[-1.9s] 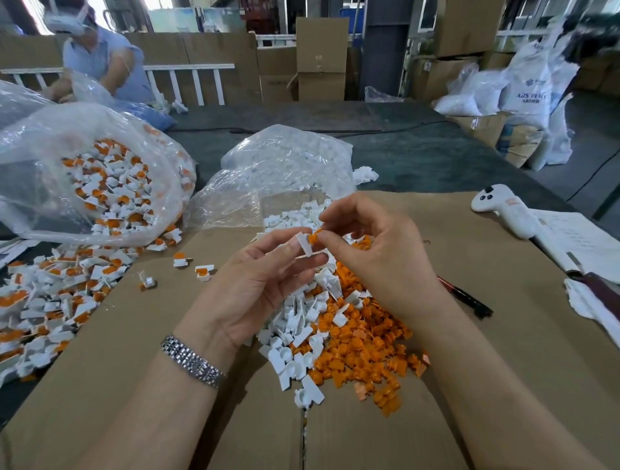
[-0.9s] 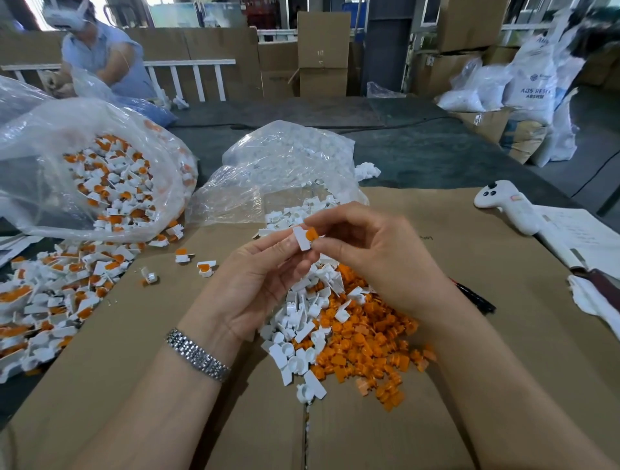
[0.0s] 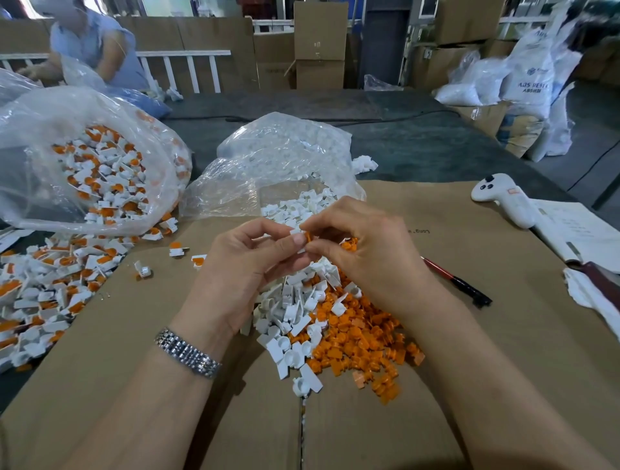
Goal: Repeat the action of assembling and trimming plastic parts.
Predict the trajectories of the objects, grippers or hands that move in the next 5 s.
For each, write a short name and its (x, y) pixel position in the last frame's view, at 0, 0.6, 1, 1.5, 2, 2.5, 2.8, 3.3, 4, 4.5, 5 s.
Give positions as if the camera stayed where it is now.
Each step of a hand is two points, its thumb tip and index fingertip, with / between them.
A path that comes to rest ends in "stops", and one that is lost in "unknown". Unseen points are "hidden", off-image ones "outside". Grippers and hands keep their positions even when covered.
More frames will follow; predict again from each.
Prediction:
cutting pliers with red and black handles: (450, 278) (398, 246) (346, 257) (332, 261) (333, 253) (394, 232) (386, 242) (452, 275) stops
white plastic clip: (298, 235) (285, 228) (286, 223) (289, 228) (267, 217) (153, 252) stops
orange plastic cap: (307, 235) (292, 227) (292, 221) (294, 227) (273, 215) (153, 250) stops
orange plastic cap: hidden hidden hidden hidden hidden hidden hidden hidden (317, 223) (311, 231) (309, 233)
left hand: (305, 240)/(299, 234) (293, 228)/(292, 226) (291, 222)/(290, 221) (291, 229)/(289, 232) (266, 217)/(270, 218) (266, 259)/(263, 248) (258, 251)/(258, 252) (274, 230)/(270, 228) (288, 232)/(297, 227) (301, 243)/(303, 233) (294, 244)/(310, 244)
right hand: (309, 243)/(303, 225) (387, 259)/(409, 264) (334, 258)/(340, 275) (302, 254)/(338, 290) (317, 232)/(328, 272) (375, 238)/(409, 250) (366, 251)/(399, 257) (327, 270)/(335, 263) (325, 222)/(323, 221) (316, 229)/(316, 229) (316, 232)/(314, 232)

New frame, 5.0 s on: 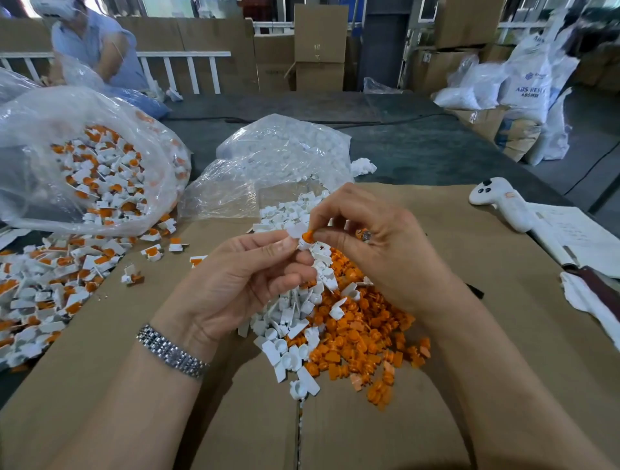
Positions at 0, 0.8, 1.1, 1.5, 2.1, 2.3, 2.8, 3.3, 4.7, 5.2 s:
cutting pliers with red and black handles: (475, 291) (475, 291) (475, 291) (475, 291) (475, 291) (475, 291) (391, 257) (329, 251) (390, 221) (396, 243)
white plastic clip: (296, 232) (296, 231) (295, 226) (294, 228) (292, 230) (283, 231) (278, 229) (272, 218) hidden (151, 304)
orange plastic cap: (307, 235) (307, 229) (305, 229) (304, 232) (302, 238) (291, 234) (287, 231) (282, 219) hidden hidden
left hand: (292, 246)/(308, 246) (298, 238)/(301, 226) (297, 235)/(300, 229) (297, 236)/(296, 230) (300, 236)/(294, 233) (290, 233)/(289, 229) (287, 232)/(283, 228) (285, 221)/(281, 217) (193, 226)/(191, 221) (262, 282)/(273, 271)
right hand: (315, 235)/(313, 235) (308, 237)/(304, 217) (306, 238)/(304, 214) (304, 238)/(304, 222) (302, 243)/(304, 218) (381, 233)/(396, 224) (380, 267)/(403, 274) (324, 255)/(340, 285) (379, 222)/(397, 244) (380, 248)/(410, 251)

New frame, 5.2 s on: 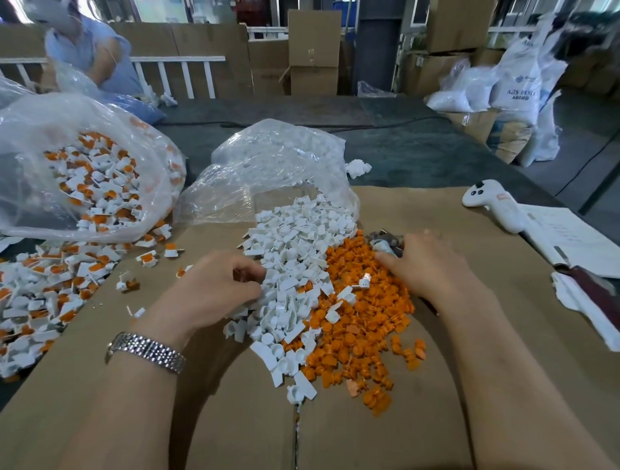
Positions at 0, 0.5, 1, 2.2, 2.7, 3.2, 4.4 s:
cutting pliers with red and black handles: (389, 247) (447, 274) stops
white plastic clip: hidden hidden hidden (295, 260) (301, 250) (301, 251) (300, 244)
orange plastic cap: hidden hidden (332, 250) (301, 251) (304, 239) (305, 242) (310, 248)
left hand: (258, 287)/(269, 276) (289, 281)/(278, 274) (284, 260)/(278, 237) (298, 274)/(301, 257) (298, 252)/(307, 233) (296, 251)/(310, 238) (304, 251)/(306, 245)
right hand: (374, 251)/(405, 253) (347, 262)/(350, 258) (332, 241)/(338, 243) (303, 248)/(309, 248) (307, 239)/(311, 239) (305, 240)/(309, 242) (306, 260)/(307, 240)

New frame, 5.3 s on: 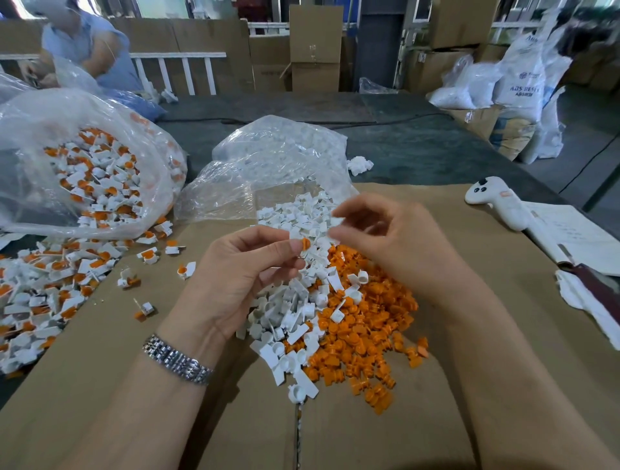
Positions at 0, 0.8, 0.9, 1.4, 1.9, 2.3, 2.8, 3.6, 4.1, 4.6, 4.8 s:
cutting pliers with red and black handles: hidden (365, 246) (344, 250) (327, 259) (316, 252) (380, 223) (397, 261) (420, 311) stops
white plastic clip: (296, 238) (277, 221) (277, 220) (279, 222) (276, 224) (279, 232) (289, 238) (307, 237) (300, 243) (221, 247) (191, 248)
orange plastic cap: (305, 243) (286, 224) (286, 223) (286, 224) (282, 223) (288, 226) (298, 234) (314, 237) (308, 243) (219, 245) (186, 245)
left hand: (299, 249)/(295, 242) (285, 228)/(279, 222) (286, 226)/(279, 221) (285, 230)/(281, 228) (279, 224)/(279, 226) (281, 223)/(284, 225) (290, 236)/(288, 234) (302, 237)/(304, 236) (293, 236)/(298, 237) (236, 238)/(240, 229) (276, 263)/(280, 251)
right hand: (328, 233)/(332, 219) (351, 254)/(351, 266) (333, 262)/(337, 277) (302, 262)/(330, 294) (292, 255)/(325, 288) (362, 223)/(384, 247) (323, 226)/(342, 245) (320, 225)/(327, 263) (363, 274)/(359, 264) (366, 253)/(368, 253) (361, 238)/(361, 238)

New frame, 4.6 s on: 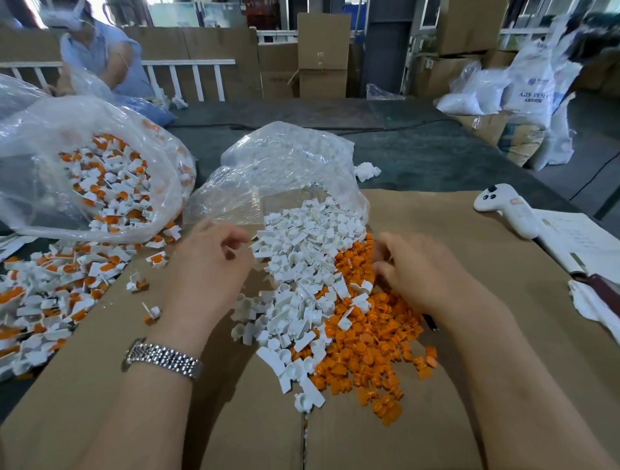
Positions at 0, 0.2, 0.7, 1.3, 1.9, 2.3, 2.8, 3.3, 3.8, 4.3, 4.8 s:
cutting pliers with red and black handles: (429, 321) (429, 321) (429, 321) (429, 321) (429, 321) (429, 321) (429, 321) (429, 321) (429, 321) (408, 271) (387, 244)
white plastic clip: (227, 252) (198, 253) stops
orange plastic cap: (225, 250) (193, 250) stops
white plastic clip: hidden hidden hidden hidden (323, 254) (316, 241) (306, 231) (310, 241) (305, 245) (296, 240) (286, 229)
orange plastic cap: hidden hidden hidden (331, 245) (325, 244) (320, 234) (319, 230) (319, 238) (313, 249) (305, 242) (296, 230)
left hand: (245, 244)/(249, 234) (284, 269)/(287, 257) (284, 264)/(283, 265) (319, 261)/(321, 264) (314, 252)/(317, 246) (319, 249)/(320, 229) (302, 242)/(312, 232) (309, 251)/(307, 244) (310, 253)/(306, 249) (303, 243)/(302, 238) (294, 229)/(292, 226)
right hand: (374, 260)/(376, 260) (369, 245)/(369, 245) (356, 240)/(359, 242) (334, 236)/(335, 241) (328, 238)/(330, 241) (326, 228)/(328, 232) (316, 240)/(325, 233) (320, 248)/(321, 231) (314, 260)/(315, 248) (391, 277)/(419, 281) (372, 252)/(368, 259)

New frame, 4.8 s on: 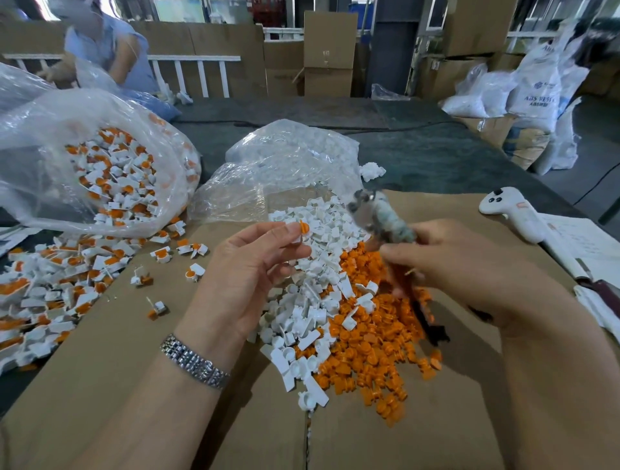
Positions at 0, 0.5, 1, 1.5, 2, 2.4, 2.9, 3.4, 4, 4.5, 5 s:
cutting pliers with red and black handles: (395, 244) (344, 266) (333, 261) (410, 252) (492, 308) stops
white plastic clip: (294, 227) (293, 226) (293, 233) (297, 238) (255, 228) (240, 229) (221, 230) stops
orange plastic cap: (303, 228) (301, 227) (300, 230) (306, 234) (264, 233) (244, 230) (218, 225) stops
orange plastic cap: hidden hidden hidden hidden hidden hidden hidden hidden (345, 260) (331, 244) (325, 240)
left hand: (301, 227)/(300, 224) (301, 227)/(291, 231) (296, 229)/(294, 237) (297, 230)/(300, 234) (257, 231)/(255, 229) (292, 250)/(297, 239) (288, 278)/(285, 259) (278, 282)/(289, 280) (294, 262)/(295, 261) (311, 262)/(317, 253) (315, 259)/(325, 240)
right hand: (379, 252)/(374, 259) (318, 261)/(334, 295) (303, 260)/(332, 300) (391, 256)/(419, 264) (376, 263)/(370, 264) (362, 282)/(360, 275) (364, 261)/(362, 255) (366, 256)/(352, 252) (347, 262)/(347, 255) (338, 242)/(337, 242) (335, 239)/(333, 240)

